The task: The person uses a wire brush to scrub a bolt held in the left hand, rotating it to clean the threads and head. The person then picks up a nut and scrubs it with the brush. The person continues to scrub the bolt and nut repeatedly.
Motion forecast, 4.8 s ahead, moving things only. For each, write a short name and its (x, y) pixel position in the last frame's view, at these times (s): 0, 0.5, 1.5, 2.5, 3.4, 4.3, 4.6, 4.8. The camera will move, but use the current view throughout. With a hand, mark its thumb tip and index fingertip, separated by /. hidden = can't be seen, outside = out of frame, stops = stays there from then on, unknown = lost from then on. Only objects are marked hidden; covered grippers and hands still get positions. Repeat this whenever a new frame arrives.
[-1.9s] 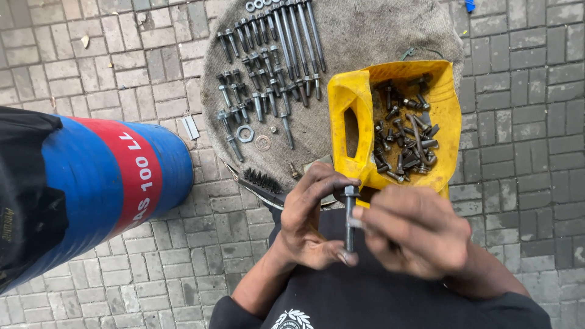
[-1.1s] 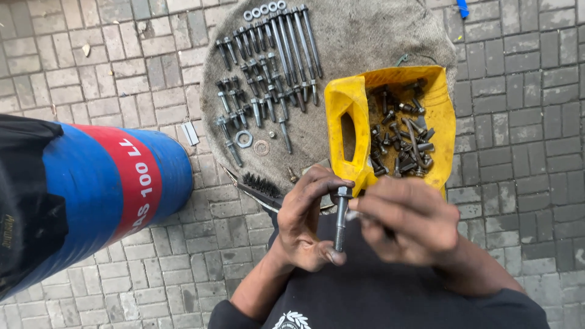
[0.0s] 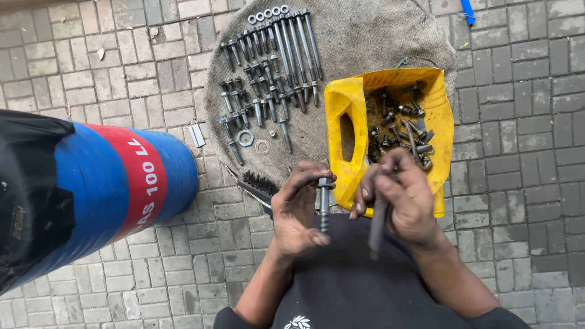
steel flange bolt: (324, 206) (346, 223) (269, 225) (245, 218) (239, 191) (286, 180) (278, 186) (289, 191)
folded dark sandpaper: (379, 215) (378, 197) (271, 224) (262, 221) (327, 166) (323, 146) (323, 154) (326, 151)
left hand: (325, 246)/(326, 172) (362, 258)/(338, 193) (266, 257)/(278, 204) (237, 263)/(255, 189) (231, 226)/(250, 155) (287, 206)/(294, 160) (273, 216)/(288, 166) (289, 217)/(298, 169)
right hand: (380, 182)/(383, 176) (380, 186)/(369, 178) (270, 229)/(268, 225) (266, 250)/(252, 248) (330, 157)/(334, 146) (325, 146)/(341, 125) (330, 148)/(338, 137) (334, 150)/(338, 136)

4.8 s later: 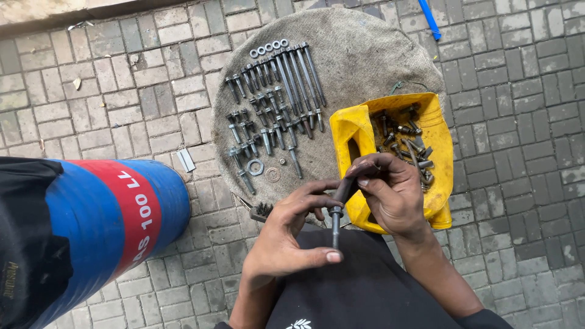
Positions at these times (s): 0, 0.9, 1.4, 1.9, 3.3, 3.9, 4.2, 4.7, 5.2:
steel flange bolt: (335, 228) (335, 228) (329, 224) (337, 236) (347, 231) (342, 224) (329, 232) (314, 241) (303, 253)
folded dark sandpaper: (352, 181) (343, 187) (344, 192) (342, 179) (346, 181) (351, 187) (338, 205) (325, 210) (321, 214)
left hand: (341, 254)/(340, 206) (341, 258)/(336, 202) (333, 258)/(329, 200) (336, 268)/(338, 211) (356, 262)/(344, 208) (354, 252)/(337, 203) (342, 259)/(329, 206) (324, 265)/(316, 220) (309, 282)/(309, 232)
right hand: (359, 179)/(363, 167) (351, 186)/(352, 173) (339, 197)/(343, 185) (347, 181)/(345, 157) (341, 191)/(352, 175) (344, 194)/(352, 183) (341, 211)/(342, 199) (333, 215)/(335, 201) (345, 194)/(347, 196)

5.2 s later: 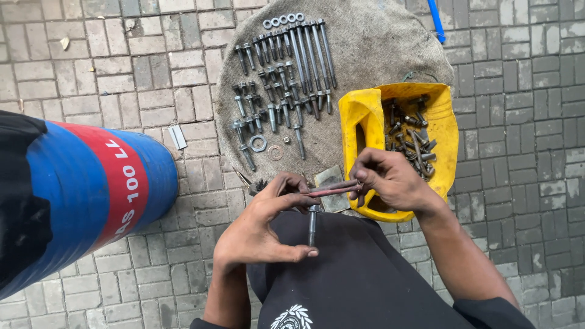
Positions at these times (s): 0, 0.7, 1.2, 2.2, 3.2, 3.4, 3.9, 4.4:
steel flange bolt: (313, 226) (326, 217) (323, 231) (309, 284) (342, 248) (339, 238) (334, 236) (334, 222)
folded dark sandpaper: (331, 190) (343, 180) (336, 201) (312, 268) (334, 258) (328, 247) (325, 244) (327, 223)
left hand: (318, 255)/(320, 205) (333, 247)/(329, 197) (331, 253)/(325, 210) (325, 315)/(311, 251) (346, 295)/(341, 214) (344, 281)/(339, 202) (333, 278)/(337, 197) (333, 261)/(336, 182)
right hand: (355, 174)/(356, 177) (341, 181)/(341, 178) (347, 198)/(341, 195) (322, 274)/(318, 265) (355, 267)/(346, 252) (352, 252)/(344, 239) (352, 252)/(342, 234) (346, 237)/(340, 223)

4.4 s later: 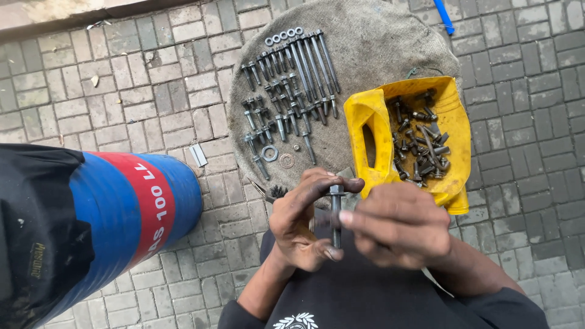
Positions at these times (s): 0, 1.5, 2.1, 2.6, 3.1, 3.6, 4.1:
steel flange bolt: (336, 217) (326, 198) (338, 179) (340, 191) (337, 202) (337, 205) (338, 215)
folded dark sandpaper: (331, 218) (325, 183) (333, 159) (341, 178) (332, 194) (330, 207) (331, 214)
left hand: (338, 253)/(336, 179) (331, 241)/(332, 165) (345, 221)/(337, 146) (341, 228)/(328, 153) (341, 240)/(346, 164) (342, 247)/(337, 167) (336, 248)/(344, 175)
right hand: (351, 231)/(343, 217) (346, 191)/(331, 183) (355, 180)/(344, 171) (359, 199)/(353, 182) (358, 209)/(345, 195) (356, 216)/(343, 201) (360, 219)/(344, 204)

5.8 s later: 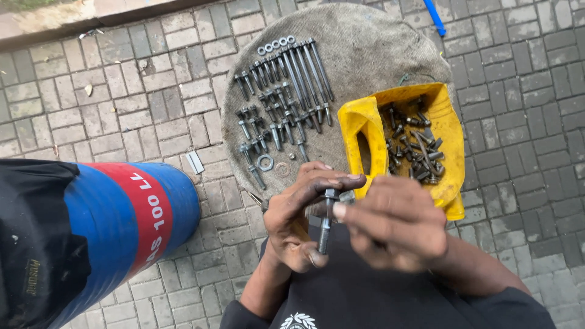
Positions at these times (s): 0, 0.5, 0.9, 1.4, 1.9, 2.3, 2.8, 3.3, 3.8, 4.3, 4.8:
steel flange bolt: (326, 222) (321, 221) (317, 220) (330, 217) (334, 213) (332, 224) (334, 236) (344, 247) (319, 227) (323, 231) (326, 238)
folded dark sandpaper: (328, 209) (326, 209) (320, 205) (329, 222) (331, 232) (331, 205) (333, 230) (339, 254) (384, 189) (348, 218) (325, 245)
left hand: (325, 257)/(333, 183) (317, 257)/(330, 183) (318, 260)/(328, 178) (332, 262)/(345, 178) (335, 253)/(334, 170) (340, 268)/(337, 182) (340, 276)/(347, 187) (347, 291)/(356, 198) (322, 275)/(318, 185) (334, 272)/(328, 194) (339, 280)/(335, 201)
right hand: (351, 226)/(339, 212) (347, 222)/(337, 207) (342, 219)/(334, 202) (357, 231)/(347, 214) (357, 240)/(345, 222) (358, 225)/(344, 209) (361, 240)/(346, 220) (372, 259)/(352, 240) (390, 199)/(390, 176) (358, 226)/(352, 206) (346, 250)/(330, 236)

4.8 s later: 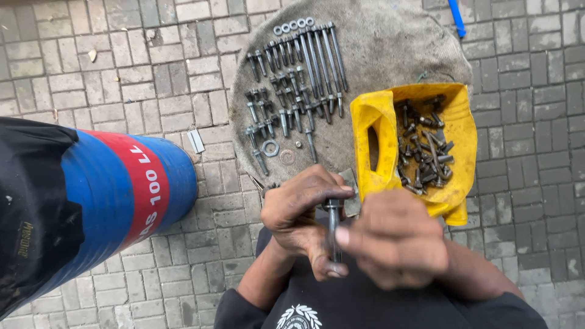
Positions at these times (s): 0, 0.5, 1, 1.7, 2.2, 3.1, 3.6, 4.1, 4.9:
steel flange bolt: (335, 230) (346, 240) (354, 247) (343, 236) (341, 229) (345, 226) (347, 227) (350, 229) (350, 232)
folded dark sandpaper: (333, 237) (345, 249) (349, 265) (344, 224) (345, 247) (347, 209) (345, 208) (346, 213) (346, 250)
left hand: (346, 275)/(346, 193) (355, 284)/(358, 198) (363, 300)/(368, 210) (345, 280)/(360, 197) (342, 279)/(357, 192) (346, 272)/(360, 189) (355, 274)/(361, 190) (350, 275)/(364, 191) (347, 278)/(369, 200)
right hand: (355, 244)/(339, 229) (364, 247)/(350, 235) (369, 260)/(357, 253) (363, 237)/(356, 228) (363, 245)/(356, 236) (355, 228)/(354, 222) (363, 228)/(360, 224) (362, 231)/(360, 224) (362, 250)/(362, 243)

